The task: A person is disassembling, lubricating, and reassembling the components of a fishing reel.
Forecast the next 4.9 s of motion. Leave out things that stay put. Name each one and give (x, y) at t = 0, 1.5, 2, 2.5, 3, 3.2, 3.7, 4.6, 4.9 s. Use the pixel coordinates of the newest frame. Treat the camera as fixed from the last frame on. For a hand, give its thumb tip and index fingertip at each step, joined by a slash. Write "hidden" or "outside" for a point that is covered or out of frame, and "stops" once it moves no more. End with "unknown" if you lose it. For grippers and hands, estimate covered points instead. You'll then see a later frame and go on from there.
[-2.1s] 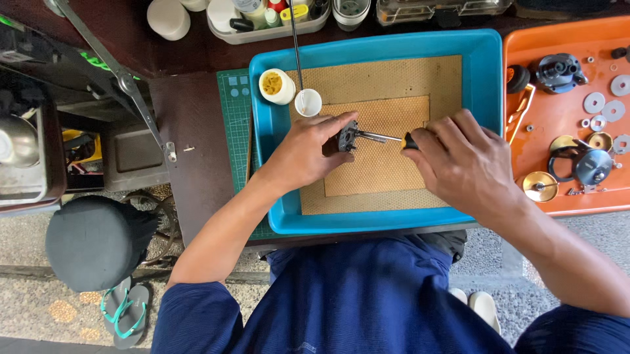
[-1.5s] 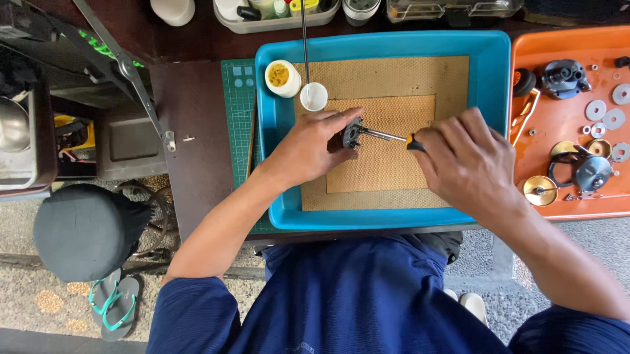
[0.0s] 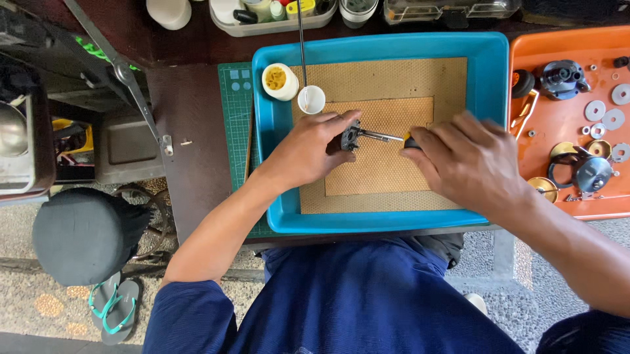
right hand: (402, 141)/(419, 136) (414, 143)/(424, 136) (413, 139)/(423, 132) (410, 145)/(424, 131) (412, 141)/(422, 133) (410, 145)/(423, 133) (414, 144)/(420, 133) (423, 140)/(420, 141) (417, 139)/(419, 135)

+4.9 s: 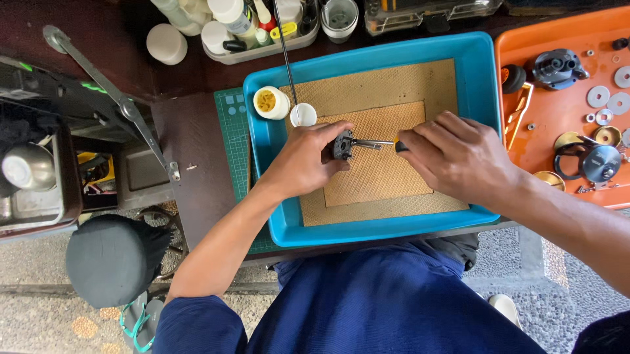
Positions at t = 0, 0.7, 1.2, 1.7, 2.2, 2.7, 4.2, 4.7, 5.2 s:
dark fishing reel body with shaft: (344, 145) (343, 144) (342, 146) (341, 146) (341, 147) (343, 145) (399, 106) (393, 109) (382, 118)
black and yellow screwdriver: (400, 145) (398, 143) (394, 146) (395, 146) (397, 148) (408, 144) outside outside outside
left hand: (347, 167)/(353, 126) (348, 168)/(353, 125) (348, 165)/(353, 129) (343, 162)/(352, 128) (347, 165)/(354, 128) (350, 169)/(353, 127) (410, 125)/(388, 91) (405, 126)/(385, 95) (396, 136)/(369, 109)
right hand: (404, 144)/(405, 140) (393, 151)/(400, 138) (391, 155)/(399, 142) (391, 156)/(401, 144) (391, 156)/(402, 143) (403, 150)/(412, 134) outside outside outside

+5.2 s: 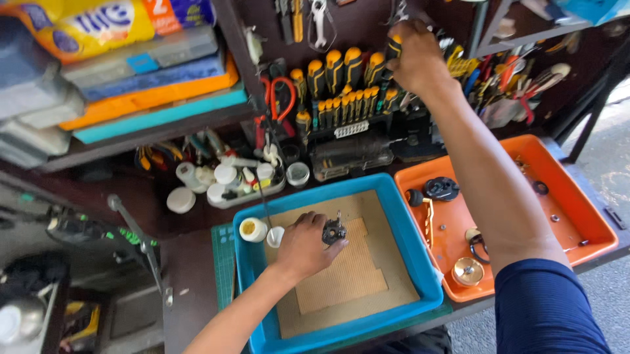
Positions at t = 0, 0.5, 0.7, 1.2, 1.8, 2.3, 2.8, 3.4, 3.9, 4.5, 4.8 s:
dark fishing reel body with shaft: (334, 231) (310, 262) (299, 275) (296, 277) (296, 280) (310, 272) (319, 261) (321, 261) (323, 267) (321, 260) (321, 259)
thin black paintbrush: (268, 209) (268, 209) (268, 209) (268, 183) (256, 196) (311, 190) (387, 252) (373, 253) (366, 263) stops
left hand: (346, 242)/(324, 226) (324, 270)/(298, 261) (315, 284)/(287, 269) (311, 288)/(286, 270) (309, 294)/(287, 270) (318, 286)/(295, 269) (319, 262)/(317, 235) (330, 275)/(319, 249) (326, 282)/(323, 251) (323, 275)/(321, 244) (324, 271)/(323, 243)
right hand: (391, 62)/(393, 35) (364, 102)/(365, 90) (294, 199)/(292, 198) (261, 207)/(257, 201) (242, 223)/(235, 219) (289, 213)/(289, 207) (356, 250)/(354, 249) (345, 253)/(341, 253) (344, 256)/(337, 258) stops

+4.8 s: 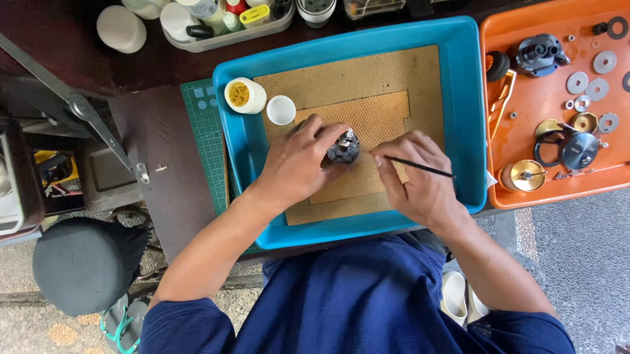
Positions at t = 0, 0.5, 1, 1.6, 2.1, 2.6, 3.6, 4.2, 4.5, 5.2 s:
dark fishing reel body with shaft: (344, 148) (344, 146) (347, 148) (347, 144) (345, 141) (344, 142) (304, 151) (293, 131) (300, 138) (341, 141)
thin black paintbrush: (408, 163) (409, 163) (404, 165) (409, 162) (405, 164) (407, 163) (283, 63) (262, 47) (312, 49) (406, 171)
small white jar cap: (281, 109) (281, 109) (281, 109) (281, 109) (281, 109) (281, 109) (281, 109) (279, 94) stops
left hand: (347, 165)/(347, 126) (342, 164)/(343, 128) (341, 166)/(356, 117) (343, 166)/(354, 124) (356, 157)/(342, 121) (350, 159)/(344, 122) (313, 166)/(290, 136) (304, 150)/(277, 119) (313, 157)/(286, 122) (342, 158)/(343, 121)
right hand: (377, 154)/(372, 156) (380, 151)/(374, 154) (376, 157)/(373, 161) (379, 152)/(373, 152) (378, 151)/(372, 153) (377, 155)/(372, 156) (253, 86)/(245, 81) (242, 75)/(239, 70) (289, 66)/(293, 57) (376, 153)/(370, 157)

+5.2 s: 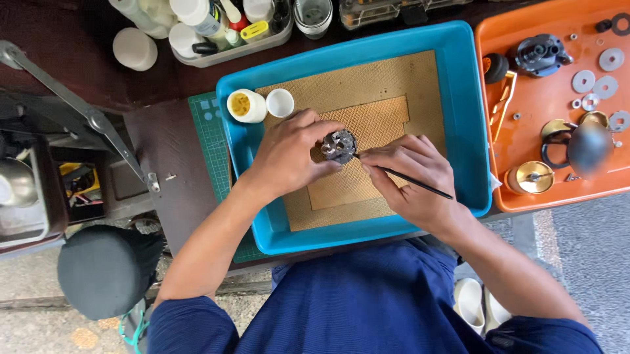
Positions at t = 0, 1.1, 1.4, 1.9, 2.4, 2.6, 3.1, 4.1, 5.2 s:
dark fishing reel body with shaft: (339, 147) (336, 147) (336, 147) (337, 147) (336, 147) (337, 146) (336, 147) (314, 154) (330, 153)
thin black paintbrush: (400, 175) (378, 173) (376, 176) (377, 179) (384, 156) (383, 164) (380, 169) (259, 90) (395, 148)
left hand: (339, 164)/(340, 128) (337, 163)/(338, 130) (336, 163)/(339, 129) (336, 164)/(339, 128) (335, 165)/(340, 128) (334, 164)/(339, 128) (334, 164)/(338, 128) (325, 171)/(299, 142) (329, 177)/(332, 136)
right hand: (370, 157)/(364, 162) (352, 158)/(347, 166) (351, 161)/(348, 171) (349, 161)/(345, 169) (356, 152)/(353, 156) (351, 158)/(349, 161) (355, 161)/(351, 170) (238, 103)/(238, 99) (360, 154)/(359, 151)

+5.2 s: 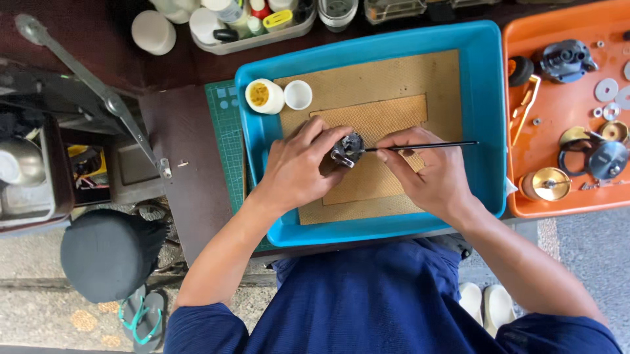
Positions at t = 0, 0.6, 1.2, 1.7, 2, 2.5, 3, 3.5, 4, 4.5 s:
thin black paintbrush: (415, 147) (415, 155) (411, 162) (416, 148) (416, 145) (411, 162) (417, 155) (415, 166) (410, 172) (403, 168)
left hand: (345, 173)/(351, 131) (346, 171)/(349, 131) (348, 173)/(346, 134) (345, 175)/(348, 135) (346, 175)/(347, 137) (343, 174)/(343, 135) (343, 175)/(345, 137) (345, 168)/(347, 137) (356, 180)/(338, 136) (347, 178)/(348, 138)
right hand: (379, 151)/(378, 148) (376, 152)/(377, 150) (376, 152)/(381, 154) (379, 148)/(379, 144) (377, 143)/(376, 143) (377, 151)/(372, 155) (382, 153)/(380, 152) (385, 159)/(380, 160) (384, 160)/(380, 162) (379, 164)/(377, 166)

